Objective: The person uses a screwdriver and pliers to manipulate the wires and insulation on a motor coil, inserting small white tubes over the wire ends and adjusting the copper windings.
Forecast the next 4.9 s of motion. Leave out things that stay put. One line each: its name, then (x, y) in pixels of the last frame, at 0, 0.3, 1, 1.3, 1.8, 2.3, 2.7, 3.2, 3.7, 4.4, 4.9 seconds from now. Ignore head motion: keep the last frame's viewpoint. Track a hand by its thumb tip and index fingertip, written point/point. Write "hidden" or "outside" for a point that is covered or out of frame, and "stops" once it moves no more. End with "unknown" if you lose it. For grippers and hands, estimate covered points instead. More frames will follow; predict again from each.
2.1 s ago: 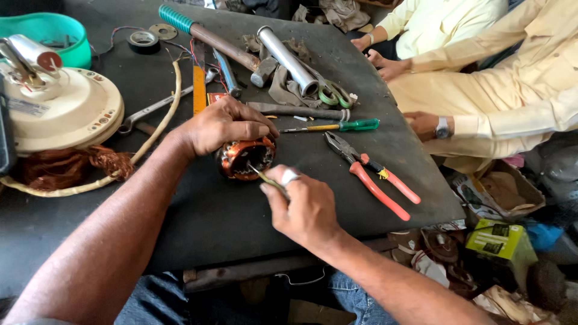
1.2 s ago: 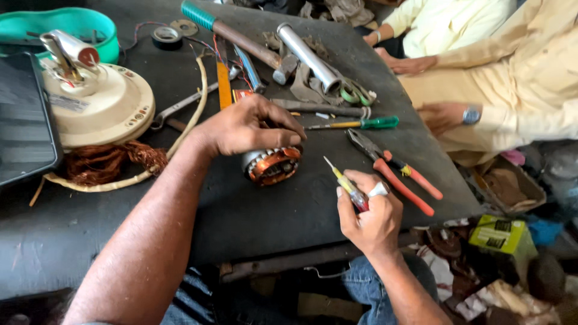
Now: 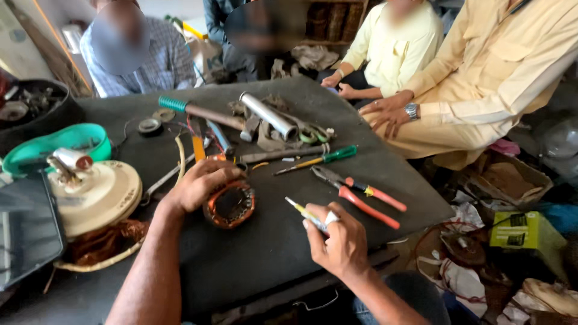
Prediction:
copper-wound motor stator: (230, 203) (229, 201) (228, 196) (226, 197) (219, 192) (213, 184) (223, 181) (237, 184) (245, 186) (256, 206) (256, 209)
small yellow and red tester screwdriver: (310, 217) (286, 226) (247, 229) (240, 227) (227, 219) (225, 207) (232, 201) (249, 204) (253, 202) (309, 205) (297, 181)
left hand: (231, 174)/(244, 176) (231, 171)/(240, 174) (223, 166)/(233, 175) (224, 168)/(235, 174) (219, 164)/(227, 169) (209, 151)/(225, 160) (226, 149)/(228, 155) (242, 160)/(238, 157) (250, 158)/(243, 156) (275, 195)/(270, 186) (273, 211)/(271, 186)
right hand: (309, 221)/(310, 210) (297, 227)/(297, 215) (262, 228)/(263, 215) (258, 231)/(256, 213) (243, 222)/(243, 208) (232, 205)/(238, 200) (245, 199)/(250, 198) (261, 203)/(265, 202) (265, 198)/(268, 189) (320, 207)/(324, 199) (321, 169)/(313, 165)

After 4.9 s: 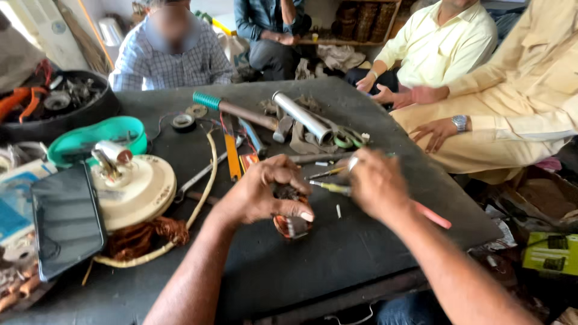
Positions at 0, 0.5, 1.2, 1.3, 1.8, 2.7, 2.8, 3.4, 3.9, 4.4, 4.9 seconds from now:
copper-wound motor stator: (292, 215) (281, 215) (269, 210) (269, 210) (280, 219) (292, 229) (294, 227) (296, 228) (304, 233) (310, 228) (307, 229)
green-handled screwdriver with yellow shaft: (341, 169) (369, 172) (344, 264) (340, 269) (338, 280) (348, 264) (352, 263) (414, 254) (368, 208) (368, 208) (353, 175)
left hand: (311, 219)/(309, 192) (298, 194)/(303, 191) (274, 180)/(291, 191) (276, 180)/(292, 192) (291, 198)/(302, 200) (312, 206)/(310, 202) (312, 204)/(310, 200) (320, 194)/(312, 192) (324, 224)/(330, 212) (324, 206)/(328, 198) (324, 210)/(323, 205)
right hand: (355, 175)/(347, 170) (391, 188)/(386, 171) (364, 278)/(357, 260) (356, 281)/(347, 265) (351, 294)/(346, 266) (375, 290)/(351, 255) (376, 286)/(357, 256) (432, 279)/(426, 254) (356, 267)/(356, 245) (358, 258)/(354, 234) (372, 182)/(359, 171)

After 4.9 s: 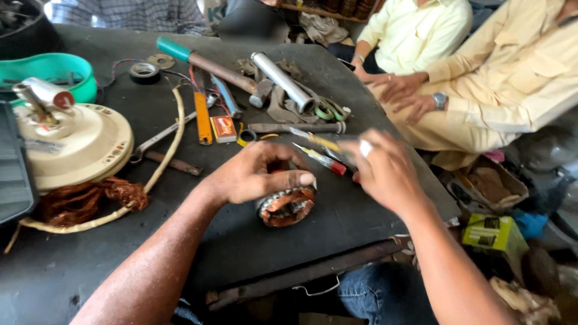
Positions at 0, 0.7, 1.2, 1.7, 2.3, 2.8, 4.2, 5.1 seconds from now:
copper-wound motor stator: (286, 201) (281, 206) (292, 207) (292, 201) (291, 203) (289, 203) (292, 205) (276, 192)
small yellow and red tester screwdriver: (322, 160) (337, 177) (364, 177) (373, 198) (331, 232) (332, 230) (324, 238) (294, 235)
left hand: (307, 182)/(304, 178) (265, 207)/(277, 183) (295, 195)/(297, 180) (337, 178)/(317, 179) (315, 172)/(321, 191) (313, 172)/(320, 191) (317, 183)/(321, 190) (296, 157)/(306, 179)
right hand: (354, 158)/(342, 146) (325, 191)/(329, 171) (346, 178)/(355, 157) (362, 200)/(367, 187) (330, 240)/(331, 224) (326, 236)/(331, 226) (318, 240)/(324, 236) (301, 234)/(303, 235)

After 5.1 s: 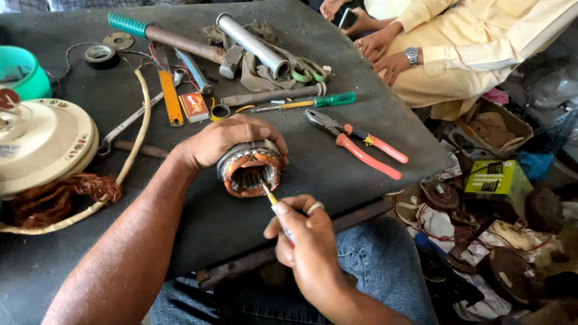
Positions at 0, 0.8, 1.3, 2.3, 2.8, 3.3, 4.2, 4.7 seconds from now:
copper-wound motor stator: (250, 169) (262, 178) (256, 175) (254, 190) (263, 196) (263, 195) (252, 179) (258, 180)
small yellow and red tester screwdriver: (278, 209) (273, 204) (324, 221) (344, 164) (344, 164) (344, 164) (339, 155) (339, 174)
left hand: (265, 131)/(281, 152) (277, 150)/(287, 160) (265, 136)/(266, 151) (266, 165)/(273, 183) (285, 174)/(273, 177) (283, 171)/(274, 178) (263, 149)/(270, 154) (273, 147)/(264, 164)
right hand: (282, 208)/(285, 209) (275, 204)/(277, 206) (319, 226)/(321, 213) (285, 214)/(248, 201) (285, 194)/(269, 210) (281, 190)/(288, 225) (342, 165)/(350, 144) (349, 178)/(335, 160)

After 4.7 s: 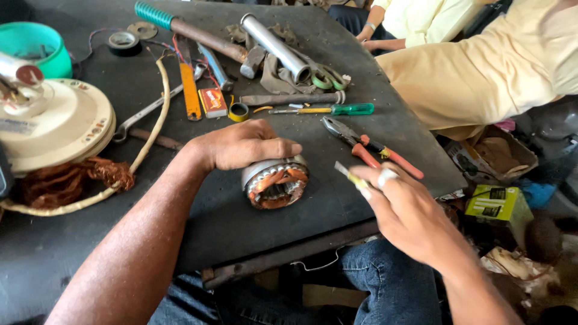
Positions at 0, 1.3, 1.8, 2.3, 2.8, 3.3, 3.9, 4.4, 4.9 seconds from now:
small yellow and red tester screwdriver: (359, 183) (303, 205) (305, 211) (310, 213) (302, 209) (303, 212) (298, 210) (336, 189) (371, 171)
left hand: (296, 150)/(280, 166) (306, 154)/(275, 169) (303, 153)/(277, 164) (302, 151)/(281, 166) (297, 143)/(271, 167) (296, 135)/(280, 160) (290, 139)/(281, 157) (308, 141)/(291, 167) (305, 148)/(287, 152)
right hand: (371, 189)/(358, 169) (306, 213)/(307, 205) (303, 213)/(307, 212) (302, 215)/(303, 209) (302, 213)/(302, 209) (294, 212)/(301, 205) (292, 213)/(302, 213) (282, 202)/(291, 201) (369, 169)/(379, 169)

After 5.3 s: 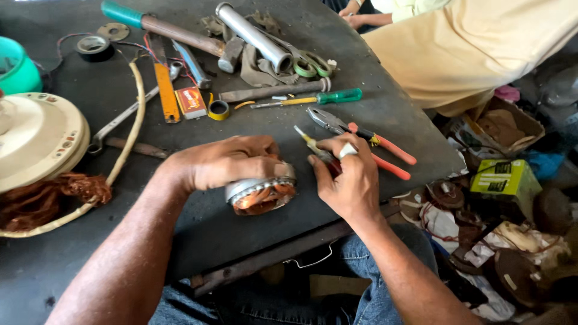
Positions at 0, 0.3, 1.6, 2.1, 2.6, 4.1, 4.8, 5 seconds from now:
copper-wound motor stator: (261, 190) (261, 190) (251, 186) (259, 198) (262, 197) (260, 195) (265, 194) (267, 201)
left hand: (278, 173)/(275, 176) (278, 173)/(278, 178) (240, 168)/(245, 156) (245, 180)/(249, 183) (252, 186)/(255, 171) (265, 197)/(257, 172) (268, 196)/(256, 176) (273, 202)/(259, 171)
right hand: (316, 158)/(322, 145) (317, 155)/(322, 147) (265, 209)/(272, 190) (246, 242)/(260, 209) (239, 253)/(269, 203) (240, 248)/(263, 207) (246, 244)/(255, 201) (239, 253)/(244, 199)

